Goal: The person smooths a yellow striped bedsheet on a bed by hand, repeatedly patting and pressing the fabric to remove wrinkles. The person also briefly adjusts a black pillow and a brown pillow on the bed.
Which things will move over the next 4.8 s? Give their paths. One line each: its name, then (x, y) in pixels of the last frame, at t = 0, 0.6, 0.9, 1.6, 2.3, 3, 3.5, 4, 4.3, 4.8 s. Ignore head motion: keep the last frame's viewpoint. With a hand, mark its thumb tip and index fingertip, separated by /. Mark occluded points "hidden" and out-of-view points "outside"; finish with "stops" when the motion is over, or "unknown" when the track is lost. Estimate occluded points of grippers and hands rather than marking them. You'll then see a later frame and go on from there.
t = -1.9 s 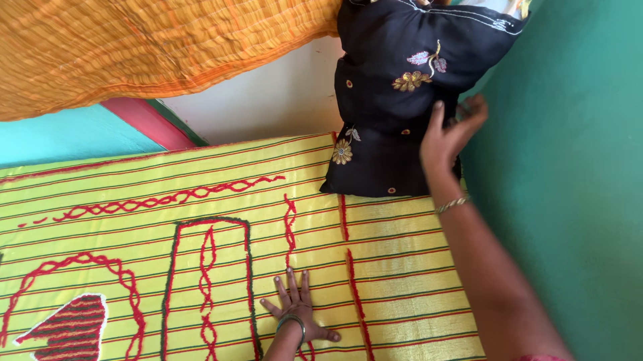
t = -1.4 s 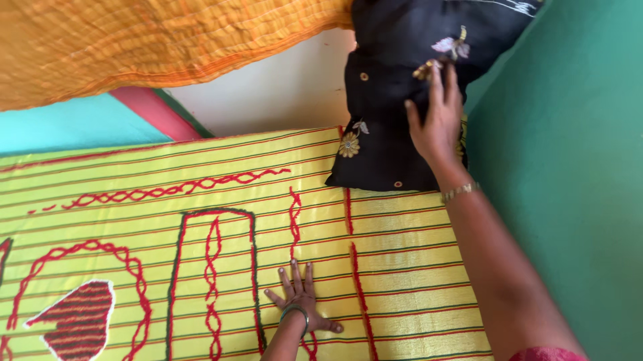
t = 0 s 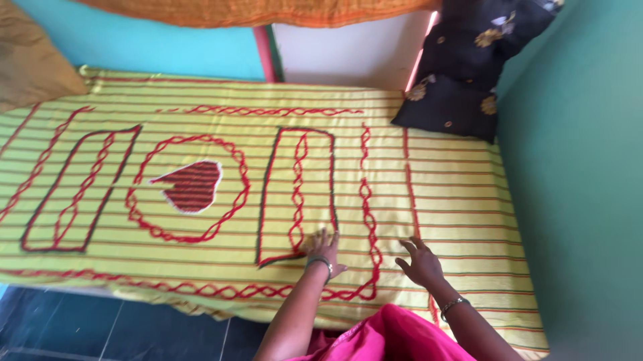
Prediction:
black pillow with embroidered flowers: (464, 65) (447, 62) (458, 65) (456, 51) (439, 69) (481, 57) (456, 76) (438, 57) (433, 44) (416, 68)
left hand: (347, 268)/(336, 230) (368, 219)/(341, 174) (369, 212)/(345, 165) (373, 211)/(347, 165) stops
right hand: (397, 259)/(404, 239) (443, 125)/(480, 103) (460, 81)/(511, 62) (484, 37)/(488, 26) (473, 53)/(479, 41) (505, 10)/(514, 9) (454, 81)/(478, 33) (455, 42)/(466, 41) (457, 30)/(481, 22) (436, 72)/(464, 54)

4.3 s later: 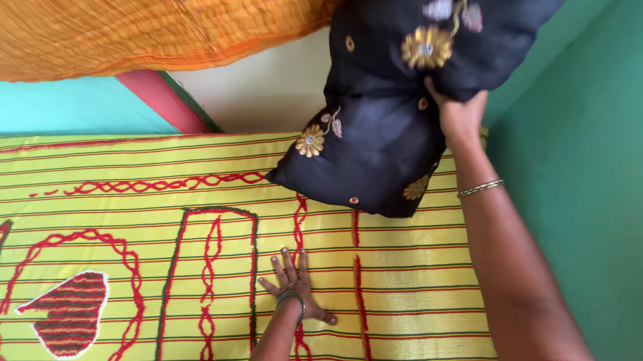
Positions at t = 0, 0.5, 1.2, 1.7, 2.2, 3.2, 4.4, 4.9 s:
black pillow with embroidered flowers: (394, 95) (377, 113) (374, 120) (374, 120) (374, 120) (388, 164) (335, 231) (404, 140)
left hand: (335, 325)/(299, 250) (334, 325)/(299, 250) (333, 328)/(300, 250) (338, 334)/(299, 277) (323, 340)/(307, 297) (287, 251)/(324, 236) (281, 232)/(251, 229) (312, 168)/(298, 154)
right hand: (427, 77)/(462, 61) (404, 119)/(440, 93) (360, 256)/(377, 228) (366, 309)/(372, 281) (386, 171)/(394, 139) (609, 66)/(537, 37) (382, 231)/(413, 220) (499, 155)/(505, 163)

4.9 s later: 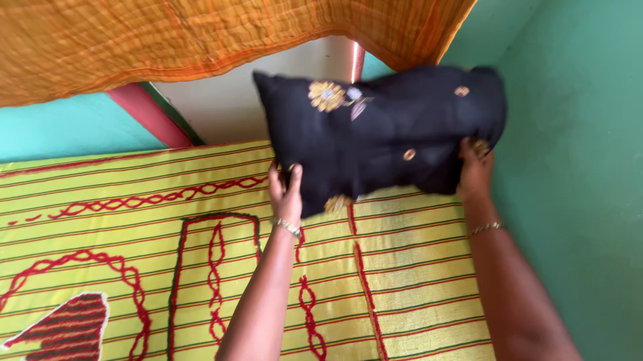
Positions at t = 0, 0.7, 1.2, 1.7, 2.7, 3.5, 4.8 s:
black pillow with embroidered flowers: (380, 135) (400, 118) (399, 113) (399, 113) (399, 113) (399, 113) hidden
left hand: (299, 167)/(283, 157) (371, 247)/(345, 203) (366, 250)/(344, 217) (357, 333)/(337, 296) outside outside outside
right hand: (464, 140)/(470, 146) (474, 122)/(500, 119) (395, 258)/(411, 235) (396, 294)/(405, 268) outside/(361, 345) outside (8, 358)/(40, 308)

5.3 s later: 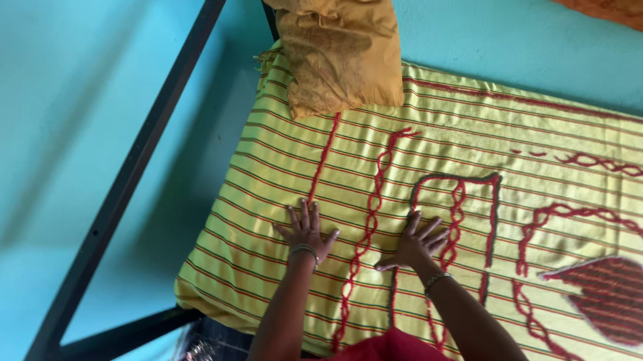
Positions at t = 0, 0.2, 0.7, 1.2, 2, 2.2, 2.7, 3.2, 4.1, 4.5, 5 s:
brown pillow: (340, 45) (340, 45) (340, 45) (340, 45) (312, 11) (308, 3) outside (366, 60) (361, 63) (357, 58) (357, 58)
left hand: (339, 232)/(314, 202) (334, 237)/(313, 200) (319, 201)/(319, 167) (247, 83)/(238, 18) (244, 55)/(244, 8) (242, 58)/(243, 10) (244, 59)/(243, 10) (235, 54)/(236, 3) (237, 48)/(247, 7) (241, 47)/(249, 10) (234, 66)/(242, 32)
right hand: (375, 267)/(421, 214) (375, 263)/(420, 211) (377, 271)/(418, 218) (358, 178)/(385, 150) (333, 21)/(369, 14) (339, 13)/(371, 5) outside (344, 47)/(362, 11) (354, 70)/(374, 17) (308, 179)/(327, 158) (332, 248)/(353, 227)

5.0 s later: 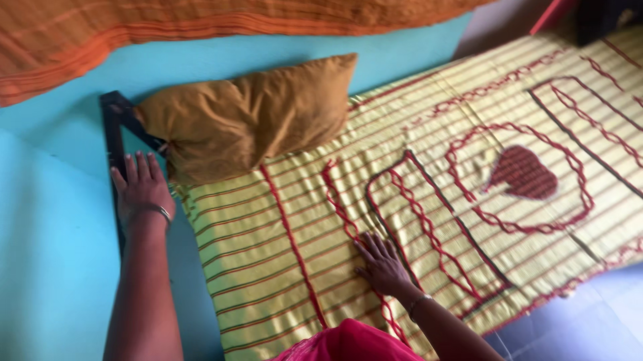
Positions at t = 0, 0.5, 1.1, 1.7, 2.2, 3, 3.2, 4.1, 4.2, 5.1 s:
brown pillow: (251, 118) (251, 118) (251, 118) (251, 118) (271, 114) (234, 110) (233, 104) (246, 137) stops
left hand: (160, 188)/(149, 155) (360, 298)/(342, 268) (345, 293)/(303, 262) (283, 225)/(249, 248) (281, 227)/(250, 246) (278, 228)/(247, 245) (277, 228)/(247, 245) (276, 227)/(245, 246) (273, 225)/(243, 245) (357, 276)/(335, 256)
right hand: (356, 268)/(356, 240) (377, 276)/(374, 245) (384, 284)/(369, 249) (375, 273)/(375, 259) (279, 139)/(269, 97) (261, 101)/(258, 84) (256, 90)/(253, 77) (278, 139)/(285, 114) (295, 196)/(295, 164) (358, 271)/(351, 247)

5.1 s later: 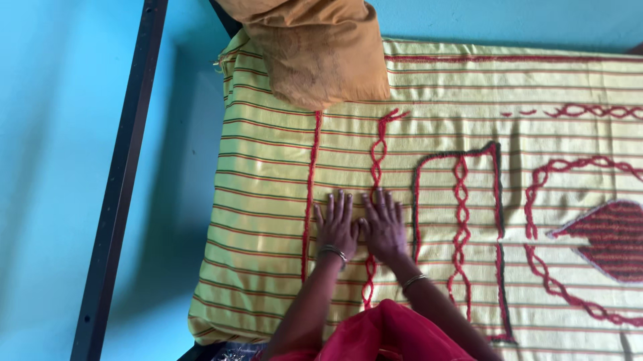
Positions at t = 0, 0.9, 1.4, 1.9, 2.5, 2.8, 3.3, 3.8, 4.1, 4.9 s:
left hand: (360, 222)/(348, 194) (323, 289)/(311, 259) (339, 312)/(327, 288) (302, 289)/(276, 270) (238, 258)/(210, 282) (241, 257)/(210, 282) (234, 256)/(204, 280) (215, 261)/(185, 289) (248, 261)/(207, 261) (356, 300)/(324, 264)
right hand: (363, 218)/(369, 193) (406, 292)/(425, 267) (343, 321)/(350, 294) (370, 308)/(371, 287) (304, 277)/(289, 258) (255, 209)/(236, 190) (239, 175)/(233, 144) (331, 194)/(359, 165) (367, 259)/(396, 238) (431, 329)/(439, 311)

